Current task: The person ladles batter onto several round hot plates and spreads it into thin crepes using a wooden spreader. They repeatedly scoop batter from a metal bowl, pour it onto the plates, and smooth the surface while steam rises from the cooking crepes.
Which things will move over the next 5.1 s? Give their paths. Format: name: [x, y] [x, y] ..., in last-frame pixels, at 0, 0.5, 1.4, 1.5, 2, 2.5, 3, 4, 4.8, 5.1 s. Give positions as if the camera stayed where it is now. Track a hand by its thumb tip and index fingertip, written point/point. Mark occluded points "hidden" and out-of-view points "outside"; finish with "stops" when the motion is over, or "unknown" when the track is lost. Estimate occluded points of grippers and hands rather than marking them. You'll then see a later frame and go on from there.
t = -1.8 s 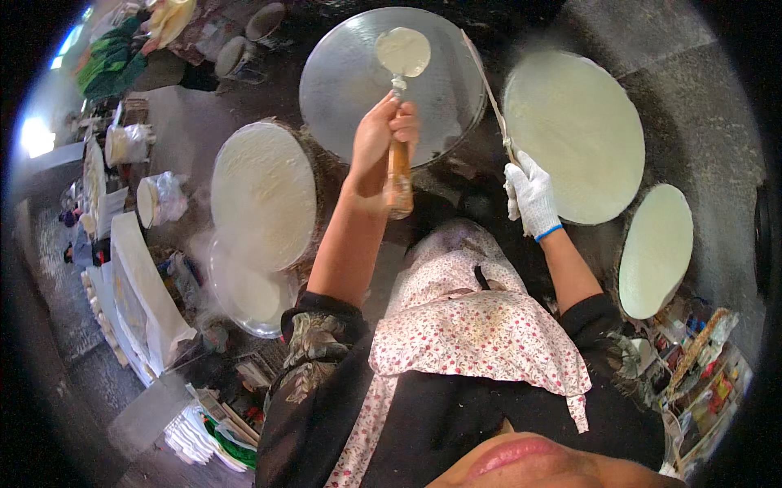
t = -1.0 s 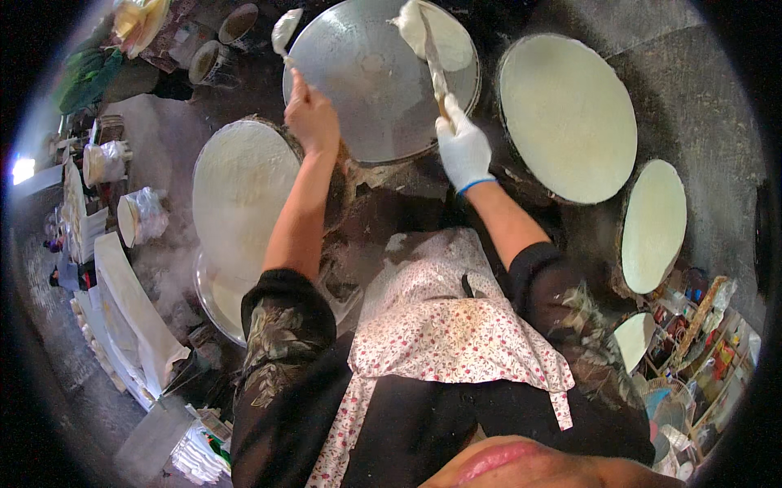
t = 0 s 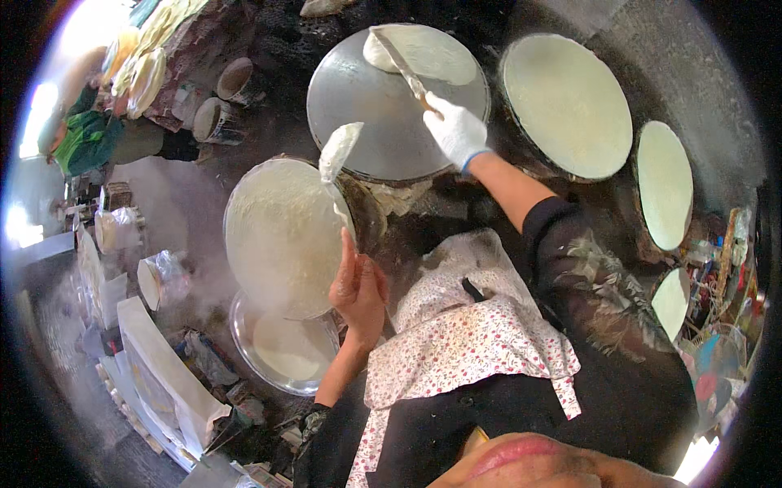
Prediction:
metal ladle with wooden handle: [334, 193] [348, 198] [393, 200] [397, 205] [405, 204] [412, 211] [403, 219] [351, 202] [271, 322] [300, 325]
long flat batter spreader: [404, 68] [440, 59] [376, 92] [405, 76] [380, 77] [375, 122] [390, 114] [389, 133] [296, 174] [398, 146]
left hand: [367, 261]/[343, 230] [383, 263]/[359, 229] [436, 246]/[408, 221] [440, 248]/[411, 224] [452, 249]/[423, 226] [459, 250]/[428, 230] [451, 257]/[421, 239] [384, 224]/[360, 211] [323, 347]/[293, 316] [335, 356]/[335, 335]
right hand: [443, 116]/[444, 99] [446, 105]/[447, 91] [433, 111]/[421, 102] [438, 103]/[427, 94] [435, 97]/[424, 87] [437, 125]/[421, 119] [438, 114]/[423, 110] [460, 130]/[441, 120] [357, 223]/[335, 196] [412, 206]/[407, 175]

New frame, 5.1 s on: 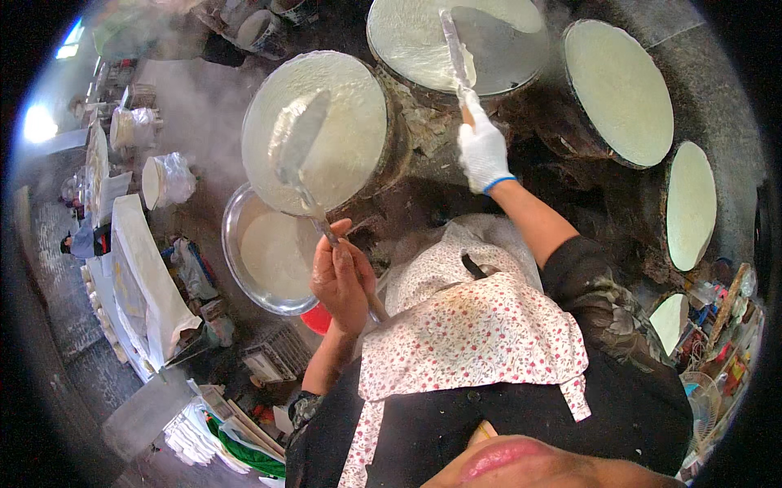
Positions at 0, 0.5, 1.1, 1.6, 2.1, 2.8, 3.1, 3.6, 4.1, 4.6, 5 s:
metal ladle with wooden handle: [305, 195] [360, 201] [430, 189] [446, 179] [460, 176] [463, 168] [455, 170] [435, 179] [418, 200] [382, 87] [411, 74]
long flat batter spreader: [457, 61] [451, 79] [506, 70] [468, 77] [520, 84] [527, 31] [539, 24] [499, 49] [505, 32] [470, 33] [474, 73]
left hand: [336, 242]/[342, 220] [374, 250]/[385, 239] [446, 238]/[454, 232] [469, 228]/[477, 220] [482, 222]/[490, 215] [480, 218]/[487, 210] [472, 218]/[480, 210] [451, 226]/[460, 218] [435, 243]/[443, 237] [398, 130]/[403, 116] [416, 85]/[425, 79]
right hand: [456, 121]/[458, 92] [465, 128]/[464, 97] [513, 131]/[510, 107] [514, 130]/[505, 107] [530, 116]/[525, 96] [531, 81]/[531, 67] [535, 69]/[533, 59] [524, 97]/[526, 79] [518, 76]/[517, 60] [513, 80]/[507, 64] [521, 117]/[518, 98]

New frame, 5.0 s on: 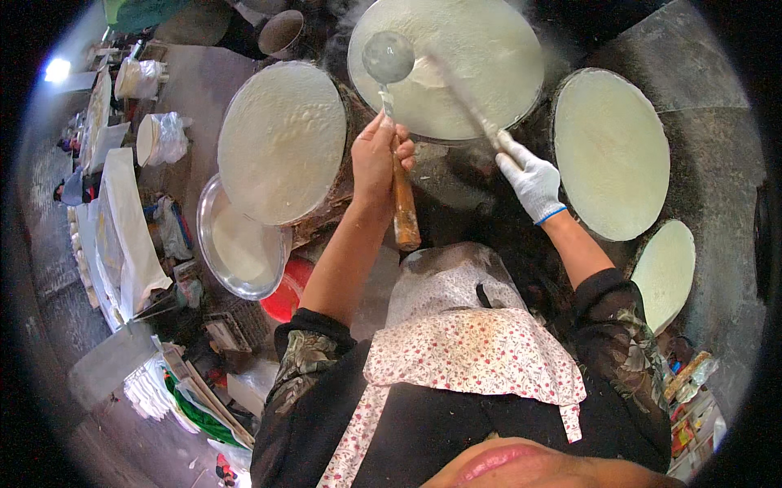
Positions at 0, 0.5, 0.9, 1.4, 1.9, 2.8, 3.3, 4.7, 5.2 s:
metal ladle with wooden handle: [387, 104] [380, 144] [386, 168] [321, 273] [277, 282] [467, 236] [482, 259] [478, 249] [480, 215]
long flat batter spreader: [464, 104] [490, 101] [474, 112] [480, 80] [481, 134] [605, 168] [700, 239] hidden hidden
large thin round crepe: [611, 154] [611, 154] [611, 154] [611, 154] [611, 154] [611, 154] [611, 154] [601, 167] [664, 205]
left hand: [389, 117]/[401, 111] [376, 152]/[393, 141] [390, 176]/[394, 181] [321, 278]/[328, 277] [278, 284]/[282, 283] [470, 239]/[466, 255] [458, 275]/[490, 263] [462, 293]/[473, 260] [453, 251]/[475, 227]
right hand: [502, 160]/[505, 139] [516, 159]/[511, 134] [496, 154]/[492, 134] [488, 102]/[485, 85] [472, 176]/[483, 152] [593, 228]/[604, 194] [663, 262]/[665, 250] [652, 119]/[651, 113] [747, 211]/[745, 204]

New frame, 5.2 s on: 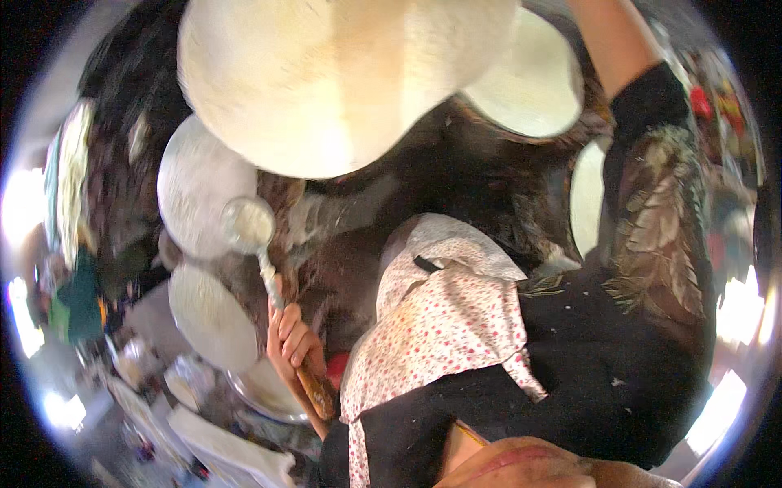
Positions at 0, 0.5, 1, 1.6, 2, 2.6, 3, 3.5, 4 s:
metal ladle with wooden handle: [269, 274] [248, 263] [262, 271] [275, 266] [298, 213] [342, 189] [345, 185] [360, 233] [290, 359]
long flat batter spreader: hidden [518, 9] [487, 5] [505, 4] [725, 154] [656, 264] [533, 279] [529, 264] [312, 285]
large thin round crepe: [342, 73] [432, 52] [419, 77] [446, 76] [611, 123] [606, 318] stops
left hand: [272, 312]/[279, 281] [249, 309]/[257, 270] [262, 319]/[271, 278] [275, 314]/[283, 275] [285, 254]/[300, 220] [310, 215]/[339, 197] [317, 212]/[344, 193] [338, 269]/[355, 236] [307, 362]/[293, 358]
right hand: outside [509, 39]/[510, 45] [497, 33]/[504, 30] [505, 32]/[512, 30] [683, 161]/[680, 149] [651, 305]/[657, 304] [528, 329]/[537, 331] [538, 307]/[556, 289] [381, 274]/[361, 260]

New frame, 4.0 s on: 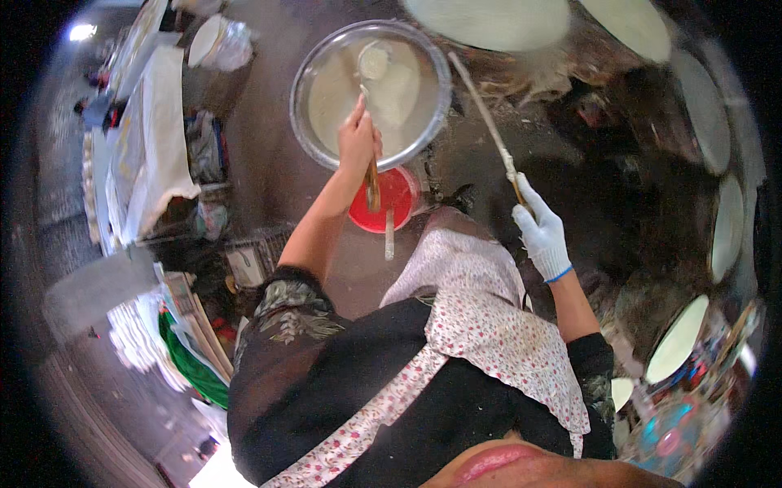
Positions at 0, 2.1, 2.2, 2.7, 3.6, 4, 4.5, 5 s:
metal ladle with wooden handle: [365, 93] [341, 20] [370, 4] [703, 58] [717, 115] hidden [689, 52] [686, 53]
long flat batter spreader: [489, 124] outside outside [732, 167] [711, 165] [723, 138] [717, 147] [718, 110]
left hand: [369, 115]/[364, 96] [345, 50]/[352, 32] [376, 35]/[377, 15] [692, 45]/[693, 45] [702, 107]/[713, 112] unknown
right hand: [518, 208]/[522, 181] [521, 88]/[528, 57] [542, 87]/[552, 58] [704, 206]/[715, 196] [687, 172]/[697, 179] [701, 138]/[703, 144] [705, 137]/[708, 144] [703, 126]/[707, 128]

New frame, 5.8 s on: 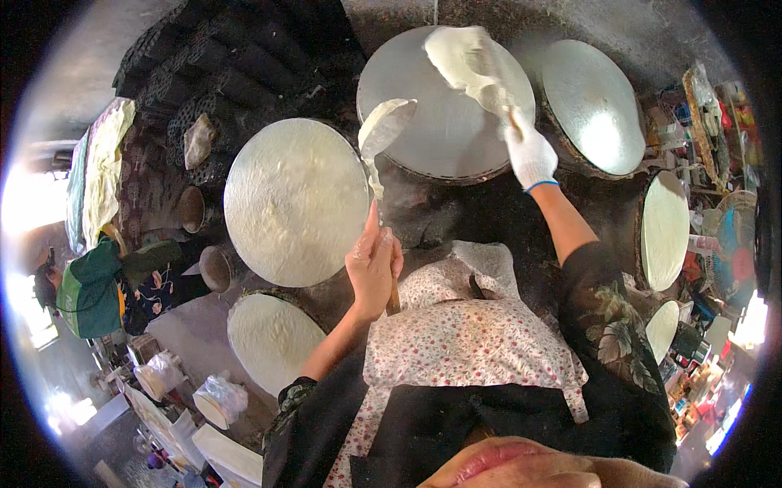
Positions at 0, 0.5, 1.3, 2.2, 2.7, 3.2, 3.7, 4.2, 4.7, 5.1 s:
metal ladle with wooden handle: [374, 181] [377, 189] [419, 212] [415, 226] [351, 182] [373, 195] [318, 223] [288, 282] [355, 262] [372, 256]
long flat batter spreader: [499, 83] [451, 82] [424, 98] [438, 66] [396, 108] [422, 135] [460, 118] [438, 141] [462, 144] [469, 162]
left hand: [385, 232]/[372, 197] [395, 242]/[377, 209] [448, 251]/[422, 226] [444, 260]/[418, 241] [379, 217]/[354, 197] [399, 224]/[377, 208] [369, 255]/[331, 223] [324, 318]/[291, 292] [376, 306]/[353, 277] [387, 305]/[369, 275]
right hand: [499, 125]/[505, 111] [479, 127]/[474, 111] [484, 122]/[468, 104] [485, 98]/[475, 84] [463, 113]/[445, 102] [483, 137]/[465, 128] [508, 187]/[498, 154] [449, 194]/[453, 162] [460, 195]/[466, 163] [469, 200]/[460, 197]

